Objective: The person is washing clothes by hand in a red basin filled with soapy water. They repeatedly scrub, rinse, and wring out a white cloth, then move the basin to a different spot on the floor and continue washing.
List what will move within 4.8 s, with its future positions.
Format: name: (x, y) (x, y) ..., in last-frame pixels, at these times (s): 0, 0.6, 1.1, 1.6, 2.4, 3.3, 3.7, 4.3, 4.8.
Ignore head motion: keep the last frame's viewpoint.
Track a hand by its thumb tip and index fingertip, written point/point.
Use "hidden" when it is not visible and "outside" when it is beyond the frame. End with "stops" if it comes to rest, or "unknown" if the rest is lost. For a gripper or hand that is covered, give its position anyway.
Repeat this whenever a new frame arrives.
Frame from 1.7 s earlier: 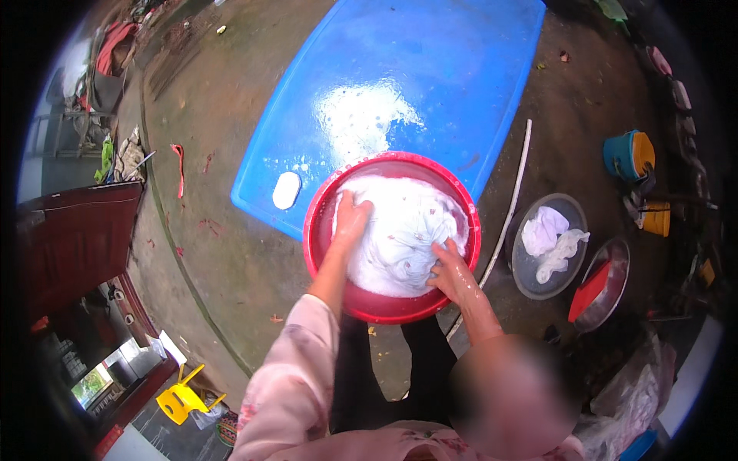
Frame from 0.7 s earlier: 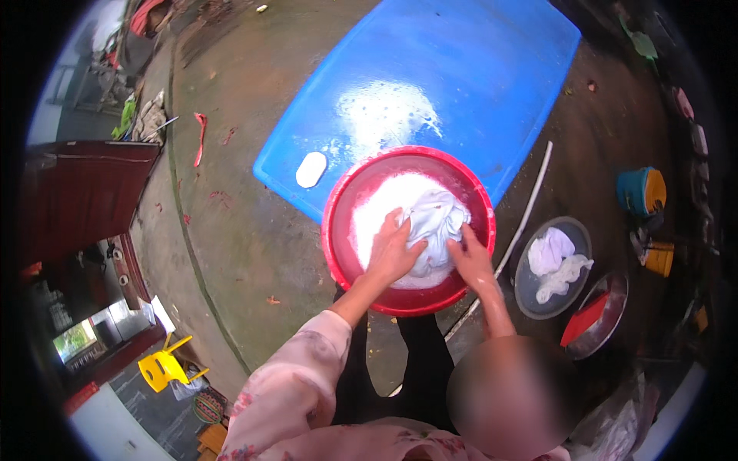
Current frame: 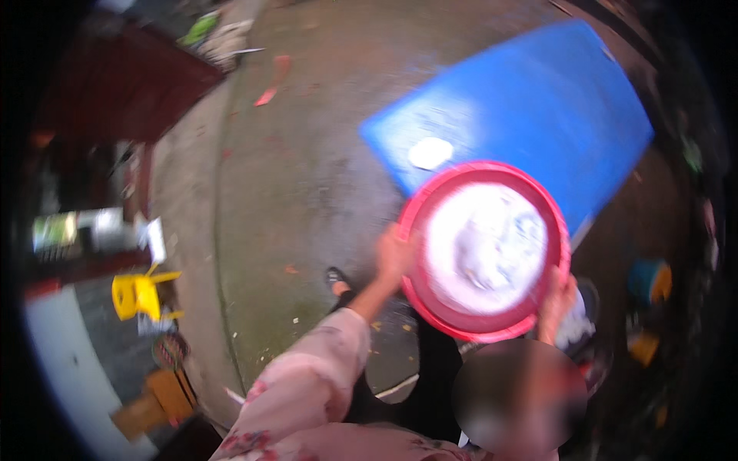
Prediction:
red plastic basin: (483, 251) (225, 371) (129, 270) (125, 259) (155, 250) stops
wet white cloth: (498, 244) (218, 362) (125, 266) (123, 258) (157, 255) (181, 247) (170, 238) (175, 235) (175, 252)
left hand: (422, 233)/(408, 234) (194, 342)/(199, 345) (132, 303)/(140, 311) (130, 303)/(137, 310) (164, 279)/(171, 278) (183, 260)/(194, 267) (160, 231)/(168, 236) (171, 237)/(182, 243) (172, 242)/(173, 243)
right hand: (558, 270)/(556, 276) (300, 444)/outside (120, 239)/(117, 240) (117, 219)/(117, 216) (144, 218)/(146, 220) (170, 247)/(176, 240) (177, 239)/(182, 245) (167, 243)/(178, 245) (168, 245)/(173, 251)

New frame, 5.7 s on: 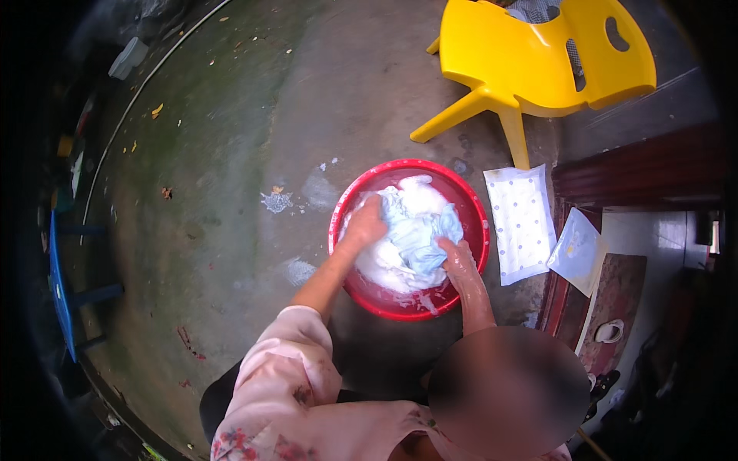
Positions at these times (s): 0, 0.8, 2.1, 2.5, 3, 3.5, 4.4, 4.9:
wet white cloth: (416, 232) (420, 235) (428, 266) (421, 245) (452, 256) (424, 244) (434, 236) (453, 251)
left hand: (398, 216)/(389, 197) (396, 206)/(392, 191) (449, 254)/(434, 244) (414, 224)/(408, 214) (469, 276)/(469, 257) (404, 218)/(391, 202) (389, 234)/(387, 219) (462, 258)/(448, 243)
right hand: (442, 244)/(444, 232) (436, 246)/(436, 229) (464, 232)/(442, 233) (443, 234)/(440, 223) (466, 230)/(447, 230) (451, 247)/(448, 241) (455, 235)/(460, 221) (468, 233)/(448, 230)

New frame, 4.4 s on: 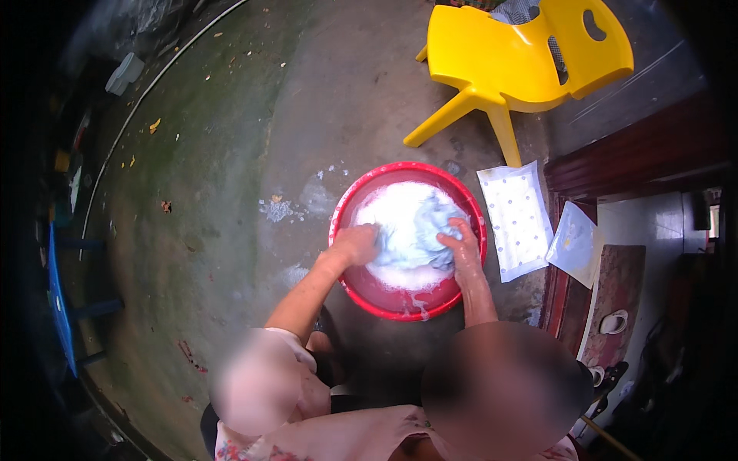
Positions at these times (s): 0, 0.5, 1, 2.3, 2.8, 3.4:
wet white cloth: (421, 236) (441, 251) (415, 235) (420, 235) (439, 237) (400, 228)
left hand: (377, 238)/(374, 224) (450, 255)/(436, 243) (394, 237)/(392, 226) (405, 238)/(407, 205) (442, 261)/(432, 239) (387, 204)/(369, 193)
right hand: (442, 233)/(446, 220) (455, 231)/(435, 231) (424, 234)/(431, 227) (445, 221)/(441, 221) (443, 236)/(426, 230) (414, 270)/(423, 243)

